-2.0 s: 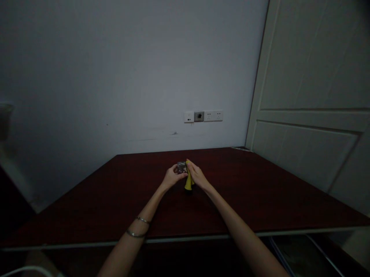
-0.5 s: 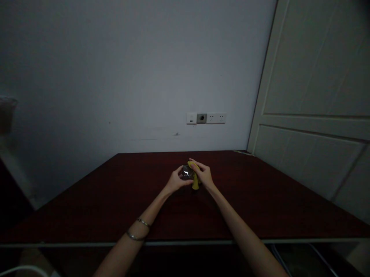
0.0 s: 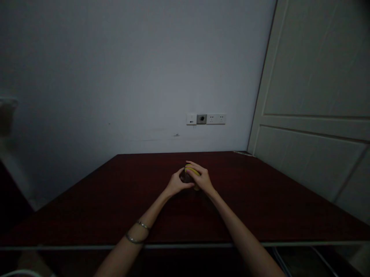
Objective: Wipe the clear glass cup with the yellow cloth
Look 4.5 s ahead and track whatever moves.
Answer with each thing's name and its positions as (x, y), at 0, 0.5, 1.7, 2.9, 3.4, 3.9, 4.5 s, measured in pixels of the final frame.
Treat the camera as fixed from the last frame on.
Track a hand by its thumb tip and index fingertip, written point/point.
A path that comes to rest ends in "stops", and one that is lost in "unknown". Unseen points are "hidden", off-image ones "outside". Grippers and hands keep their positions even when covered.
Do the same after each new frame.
left hand: (194, 185)/(190, 169) (194, 187)/(192, 171) (190, 179)/(187, 168) stops

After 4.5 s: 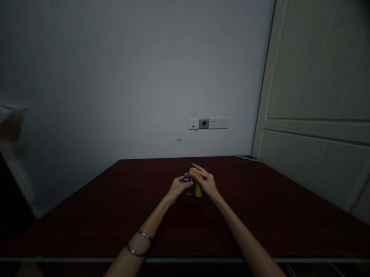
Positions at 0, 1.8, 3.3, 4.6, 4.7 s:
left hand: (193, 183)/(192, 178) (192, 189)/(191, 177) (194, 185)/(185, 171) (195, 188)/(187, 171) (196, 190)/(188, 171)
right hand: (193, 175)/(191, 170) (189, 183)/(185, 179) (191, 177)/(195, 166) (191, 178)/(188, 173) (193, 176)/(190, 170)

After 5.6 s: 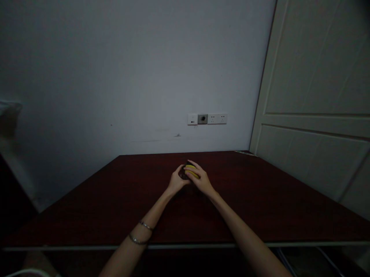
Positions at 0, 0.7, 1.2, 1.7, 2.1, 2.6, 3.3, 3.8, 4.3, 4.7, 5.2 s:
yellow cloth: (192, 171) (192, 171) (195, 172) (195, 174) (196, 175) (195, 171) (197, 175) (195, 173) (197, 177) (194, 177) (193, 172)
left hand: (193, 182)/(186, 165) (194, 180)/(187, 166) (193, 178)/(188, 167) (192, 176)/(187, 166) (193, 181)/(186, 166) (193, 182)/(186, 166) (191, 174)/(189, 170) (187, 170)/(190, 173) (189, 174)/(183, 164) (194, 181)/(190, 170) (195, 184)/(190, 169)
right hand: (189, 173)/(185, 168) (190, 172)/(187, 167) (193, 169)/(190, 165) (194, 167)/(191, 163) (192, 168)/(189, 165) (191, 170)/(188, 166) (194, 168)/(191, 160) (188, 178)/(191, 159) (192, 168)/(193, 162) (190, 170)/(191, 163) (192, 170)/(188, 163)

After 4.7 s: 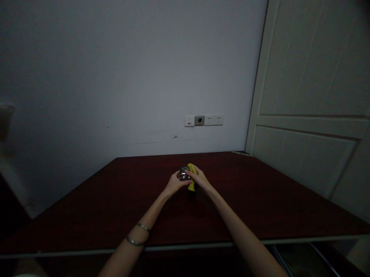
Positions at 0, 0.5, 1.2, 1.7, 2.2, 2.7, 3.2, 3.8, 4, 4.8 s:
right hand: (187, 171)/(188, 164) (189, 172)/(185, 165) (187, 175)/(182, 170) (187, 173)/(184, 170) (192, 166)/(189, 163) (191, 167)/(189, 163) (187, 174)/(183, 169) (185, 176)/(181, 172) (188, 170)/(185, 166) (190, 169)/(188, 163)

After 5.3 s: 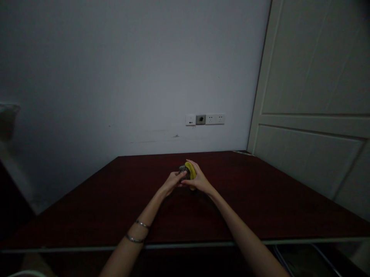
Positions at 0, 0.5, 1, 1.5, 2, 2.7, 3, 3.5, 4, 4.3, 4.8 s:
left hand: (185, 172)/(187, 177) (190, 183)/(187, 167) (190, 181)/(186, 167) (192, 182)/(186, 167) (192, 185)/(185, 167) (192, 184)/(188, 169) (192, 181)/(189, 169) stops
right hand: (183, 183)/(187, 160) (184, 176)/(189, 160) (186, 172)/(185, 163) (190, 168)/(186, 164) (189, 168)/(186, 164) (185, 172)/(181, 169) (185, 171)/(181, 168) (184, 175)/(180, 172) (186, 173)/(183, 169) (187, 170)/(184, 166) (188, 170)/(185, 166)

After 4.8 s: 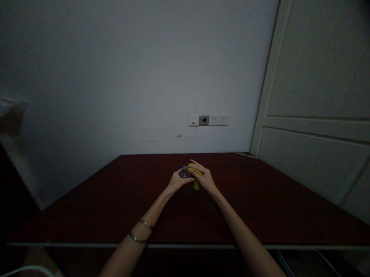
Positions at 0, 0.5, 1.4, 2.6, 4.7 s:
right hand: (191, 171)/(188, 167) (186, 176)/(182, 171) (196, 166)/(191, 164) (191, 170)/(194, 163) (187, 177)/(182, 171)

